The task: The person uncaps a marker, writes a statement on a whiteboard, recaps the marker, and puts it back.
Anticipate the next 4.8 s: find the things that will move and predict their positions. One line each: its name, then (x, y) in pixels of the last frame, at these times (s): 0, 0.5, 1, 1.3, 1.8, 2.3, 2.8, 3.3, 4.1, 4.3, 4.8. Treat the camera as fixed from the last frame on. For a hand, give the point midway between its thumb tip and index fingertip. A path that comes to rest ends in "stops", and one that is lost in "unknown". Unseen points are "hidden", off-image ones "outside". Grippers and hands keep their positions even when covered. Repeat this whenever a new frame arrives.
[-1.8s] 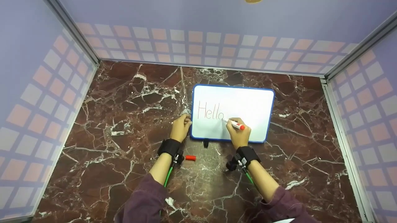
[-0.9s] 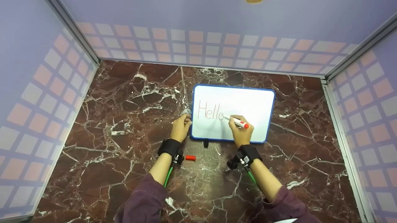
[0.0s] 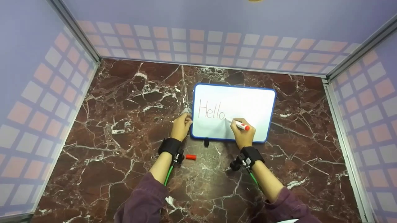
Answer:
white marker with red end: (240, 125) (245, 119) (244, 118) (243, 121) (243, 124) (246, 122) (245, 122) (245, 127) (247, 122) (247, 122) (251, 124)
right hand: (232, 117) (236, 112) (236, 112) (236, 115) (236, 118) (237, 115) (238, 115) (238, 120) (240, 115) (240, 115) (244, 117)

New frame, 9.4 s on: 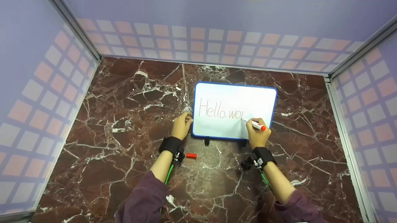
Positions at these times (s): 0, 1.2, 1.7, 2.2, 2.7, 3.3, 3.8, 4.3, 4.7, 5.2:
white marker with red end: (256, 125) (260, 122) (262, 119) (263, 118) (261, 119) (260, 125) (262, 127) (267, 126) stops
right hand: (249, 118) (252, 115) (255, 112) (256, 110) (255, 112) (254, 118) (255, 120) (260, 119) stops

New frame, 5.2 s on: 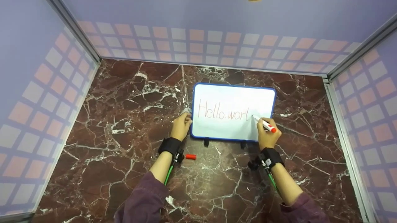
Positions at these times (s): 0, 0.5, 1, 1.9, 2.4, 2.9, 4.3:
white marker with red end: (265, 125) (266, 128) (268, 125) (268, 124) (267, 128) (268, 128) (274, 124)
right hand: (259, 117) (259, 121) (261, 117) (262, 116) (261, 120) (262, 121) (267, 116)

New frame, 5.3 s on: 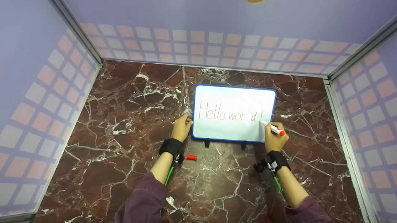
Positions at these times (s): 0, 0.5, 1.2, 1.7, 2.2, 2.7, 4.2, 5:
white marker with red end: (274, 128) (281, 126) (276, 124) (280, 124) (276, 125) (258, 128) (239, 134) (237, 134)
red marker cap: (192, 157) (192, 157) (192, 157) (192, 157) (202, 142) (215, 131) (220, 132) (218, 133)
left hand: (191, 117) (189, 114) (193, 153) (191, 154) (203, 141) (216, 129) (221, 131) (220, 131)
right hand: (267, 121) (273, 118) (272, 119) (277, 119) (274, 119) (258, 124) (238, 131) (234, 132)

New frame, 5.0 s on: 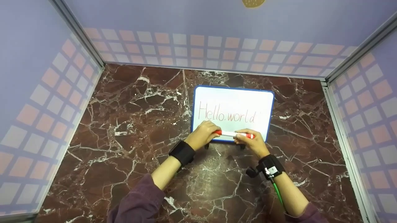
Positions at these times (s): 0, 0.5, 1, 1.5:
white marker with red end: (236, 134) (236, 130) (266, 115) hidden
red marker cap: (217, 133) (223, 123) (261, 103) hidden
left hand: (219, 131) (217, 119) (192, 106) unknown
right hand: (233, 132) (238, 129) (266, 118) unknown

